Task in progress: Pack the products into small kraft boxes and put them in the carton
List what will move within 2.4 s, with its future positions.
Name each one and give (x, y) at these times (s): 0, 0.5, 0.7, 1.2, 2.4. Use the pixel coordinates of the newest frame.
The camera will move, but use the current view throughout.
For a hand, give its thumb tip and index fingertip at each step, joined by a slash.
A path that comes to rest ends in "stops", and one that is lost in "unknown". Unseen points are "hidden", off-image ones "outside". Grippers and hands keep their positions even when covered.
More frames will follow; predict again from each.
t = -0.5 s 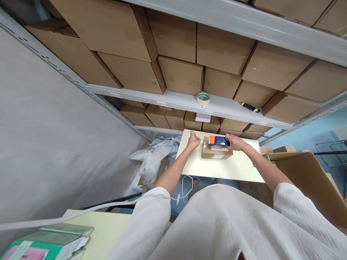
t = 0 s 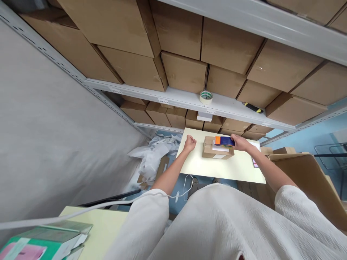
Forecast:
blue and orange tape dispenser: (224, 142) (225, 142) (224, 142) (224, 141) (238, 145)
right hand: (230, 147)/(232, 141) (230, 147)/(232, 141) (230, 146)/(231, 141) (230, 146)/(231, 141) (245, 147)/(243, 144)

